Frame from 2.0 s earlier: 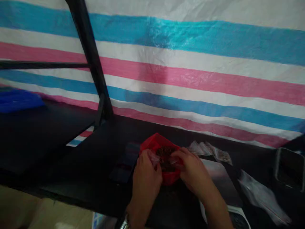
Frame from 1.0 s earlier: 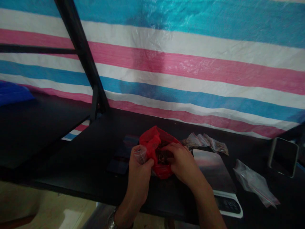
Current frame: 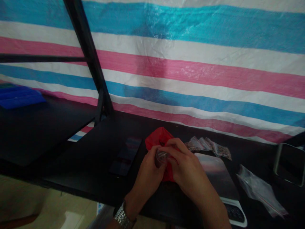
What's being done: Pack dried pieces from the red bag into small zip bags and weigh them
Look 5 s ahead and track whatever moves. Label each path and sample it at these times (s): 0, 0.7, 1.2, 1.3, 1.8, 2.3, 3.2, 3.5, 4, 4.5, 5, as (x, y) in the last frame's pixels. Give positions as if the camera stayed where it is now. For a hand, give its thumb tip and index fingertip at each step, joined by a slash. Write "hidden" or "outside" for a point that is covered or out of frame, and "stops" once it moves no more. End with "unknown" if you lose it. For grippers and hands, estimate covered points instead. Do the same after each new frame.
red plastic bag of dried pieces: (161, 149) (160, 155) (167, 157) (167, 157) (166, 156) (162, 157) (162, 157) (162, 157) (169, 159) stops
small clear scoop cup: (163, 155) (173, 157) (173, 156) (170, 153) (167, 154) (169, 150) (166, 150) (166, 158) (176, 167) (166, 160) (165, 159)
small clear zip bag: (159, 158) (141, 155) (148, 152) (144, 151) (143, 150) (148, 151) (148, 154) (142, 158) (152, 170) (140, 160) (144, 157)
left hand: (165, 159)/(166, 152) (149, 157)/(145, 152) (158, 151)/(153, 150) (155, 148)/(150, 148) (154, 151)/(149, 146) (156, 151)/(152, 145) (155, 151)/(152, 149) (147, 155)/(144, 154) (155, 177)/(153, 165) (154, 162)/(143, 157) (156, 158)/(147, 155)
right hand: (173, 157)/(153, 149) (177, 162)/(168, 155) (177, 158)/(170, 150) (175, 156)/(170, 148) (169, 156)/(163, 148) (170, 155)/(165, 146) (168, 154)/(160, 147) (172, 161)/(161, 154) (182, 171)/(171, 169) (176, 165)/(163, 159) (167, 165)/(160, 157)

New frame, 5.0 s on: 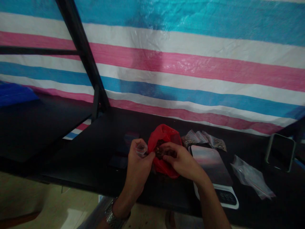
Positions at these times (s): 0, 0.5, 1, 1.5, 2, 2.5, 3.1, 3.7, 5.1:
small clear scoop cup: (163, 152) (162, 149) (159, 151) (160, 151) (185, 136) hidden hidden (173, 147) (173, 147)
small clear zip bag: (142, 149) (155, 153) (153, 153) (156, 155) (138, 143) (175, 148) (218, 163) (224, 166) (214, 162)
left hand: (154, 150)/(144, 148) (160, 153)/(160, 148) (164, 153)/(162, 145) (166, 157)/(163, 141) (148, 142)/(144, 134) (171, 164)/(172, 133) (193, 147)/(192, 142) (207, 200)/(223, 208) (192, 198)/(210, 209)
right hand: (164, 157)/(157, 150) (167, 153)/(155, 146) (165, 151)/(151, 147) (170, 157)/(151, 149) (182, 139)/(182, 130) (182, 147)/(179, 147) (225, 152)/(224, 157) (256, 152)/(244, 147) (212, 151)/(211, 145)

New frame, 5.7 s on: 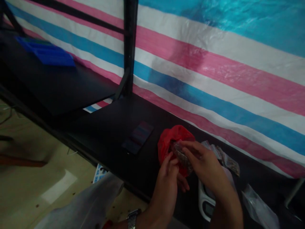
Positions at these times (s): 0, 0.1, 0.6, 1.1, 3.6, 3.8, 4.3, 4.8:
small clear scoop cup: (183, 149) (183, 149) (183, 149) (183, 149) (183, 149) (183, 149) (183, 149) (175, 148)
small clear zip bag: (182, 156) (180, 156) (175, 156) (180, 160) (222, 183) (210, 173) (158, 148) (159, 145)
left hand: (180, 160)/(174, 152) (179, 162)/(174, 154) (177, 167)/(178, 155) (178, 168)/(173, 153) unknown
right hand: (183, 148)/(177, 144) (181, 146)/(175, 143) (179, 146)/(174, 144) (183, 149)/(176, 147) (236, 171)/(230, 173) (220, 173)/(217, 177) (184, 149)/(180, 142) (176, 151)/(168, 142)

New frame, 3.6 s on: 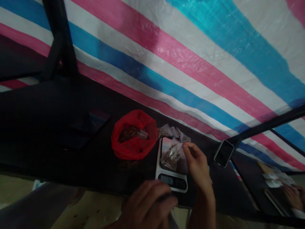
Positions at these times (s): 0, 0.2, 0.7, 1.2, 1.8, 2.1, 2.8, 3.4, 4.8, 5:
small clear scoop cup: (142, 134) (142, 134) (143, 135) (135, 135) (134, 132) (136, 131) stops
small clear zip bag: (172, 156) (156, 149) (101, 136) (108, 133) (124, 135) (128, 135) (146, 132) (182, 157) (183, 157) (185, 152)
right hand: (182, 144)/(180, 147) (164, 147)/(163, 151) (143, 134)/(140, 128) (134, 138)/(126, 130) (138, 136)/(128, 125) (146, 135)/(130, 126) (158, 131)/(157, 134) (194, 143)/(190, 140) (181, 144)/(179, 145) (179, 140)/(176, 142)

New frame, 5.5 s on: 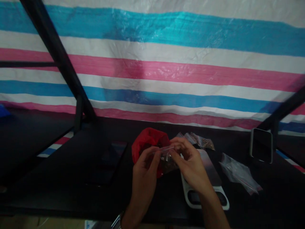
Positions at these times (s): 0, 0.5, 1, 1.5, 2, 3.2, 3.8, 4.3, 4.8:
small clear zip bag: (167, 160) (163, 159) (164, 157) (169, 162) (184, 160) (194, 141) stops
small clear zip bag: hidden hidden hidden hidden hidden (251, 170) (166, 153) (149, 157) (151, 169)
left hand: (160, 151)/(159, 150) (158, 151)/(159, 150) (158, 150)/(160, 151) (161, 157)/(165, 160) (164, 157)/(165, 161) (171, 162)/(172, 166) (170, 167)/(169, 154) (153, 164)/(154, 163) (163, 179)/(153, 150)
right hand: (169, 149)/(169, 143) (162, 147)/(164, 138) (159, 149)/(161, 140) (166, 154)/(166, 139) (187, 144)/(187, 132) (244, 158)/(241, 158) (169, 156)/(167, 145) (147, 159)/(148, 148) (139, 168)/(147, 150)

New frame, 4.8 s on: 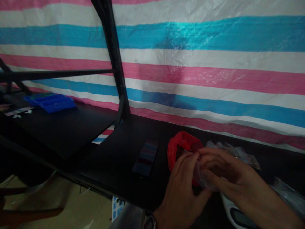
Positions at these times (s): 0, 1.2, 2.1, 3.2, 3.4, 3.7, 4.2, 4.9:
red plastic bag of dried pieces: (184, 153) (184, 153) (194, 165) (198, 165) (199, 165) (201, 169) stops
small clear scoop cup: (186, 153) (186, 153) (197, 170) (192, 160) (191, 161) (195, 160) (192, 162) (191, 165)
small clear zip bag: (202, 173) (175, 164) (172, 162) (171, 157) (172, 156) (171, 156) (182, 166) (185, 167)
left hand: (209, 186)/(201, 155) (179, 162)/(172, 152) (176, 167)/(172, 156) (181, 166)/(175, 150) (184, 162)/(176, 150) (179, 151)/(172, 143) (178, 162)/(183, 154) (185, 168)/(189, 157)
right hand: (199, 170)/(196, 154) (200, 174)/(187, 171) (203, 175)/(195, 167) (191, 166)/(184, 158) (189, 165)/(183, 156) (198, 168)/(191, 158) (196, 169)/(190, 160) (198, 168)/(184, 165)

